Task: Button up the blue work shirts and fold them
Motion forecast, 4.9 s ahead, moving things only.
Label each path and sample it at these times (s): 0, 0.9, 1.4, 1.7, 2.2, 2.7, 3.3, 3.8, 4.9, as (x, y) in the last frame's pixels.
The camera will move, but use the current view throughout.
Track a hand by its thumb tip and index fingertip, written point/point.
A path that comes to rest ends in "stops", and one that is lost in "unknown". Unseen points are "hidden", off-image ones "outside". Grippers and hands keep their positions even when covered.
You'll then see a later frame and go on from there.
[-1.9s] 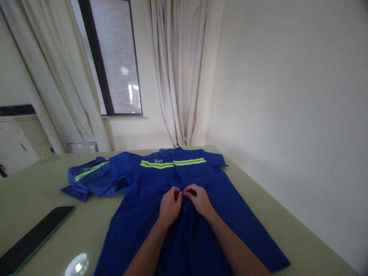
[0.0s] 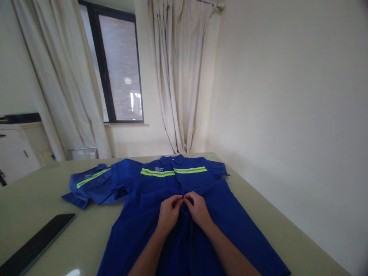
blue work shirt with neon stripes: (185, 211) (180, 225) (183, 221) stops
left hand: (182, 199)/(185, 198) (176, 237)/(181, 224) (178, 200)/(180, 203) stops

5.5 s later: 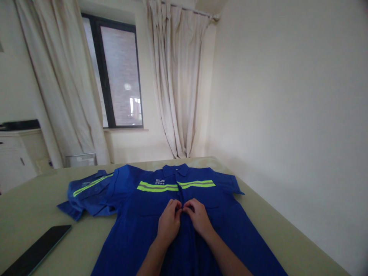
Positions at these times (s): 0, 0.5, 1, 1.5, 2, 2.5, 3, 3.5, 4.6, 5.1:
blue work shirt with neon stripes: (185, 231) (184, 230) (185, 230) (185, 231) (185, 232) (185, 232) (185, 233) (187, 246) (189, 263) (189, 262)
left hand: (179, 209)/(182, 209) (178, 208)/(180, 209) (178, 208)/(180, 208) (179, 207)/(181, 207) (179, 207)/(182, 207) (179, 207)/(182, 207) (180, 208)/(183, 209) (183, 229)/(186, 217) (181, 213)/(182, 215) (179, 211)/(183, 213)
right hand: (186, 208)/(184, 210) (185, 210)/(182, 207) (185, 211)/(183, 208) (185, 208)/(183, 207) (185, 207)/(183, 208) (184, 207)/(184, 208) (185, 208)/(184, 209) (189, 215)/(183, 208) (189, 204)/(187, 207) (189, 210)/(184, 207)

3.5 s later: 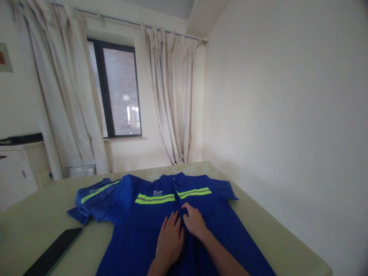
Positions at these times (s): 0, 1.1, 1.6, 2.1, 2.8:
blue work shirt with neon stripes: (185, 242) (187, 256) (187, 255) (185, 253) (182, 250)
left hand: (181, 227)/(183, 217) (179, 214)/(180, 215) (177, 212)/(181, 214) (179, 223)/(180, 210) (174, 199)/(176, 198)
right hand: (186, 215)/(181, 209) (186, 204)/(184, 208) (186, 211)/(182, 208) (181, 202)/(179, 200) (179, 198)/(177, 200)

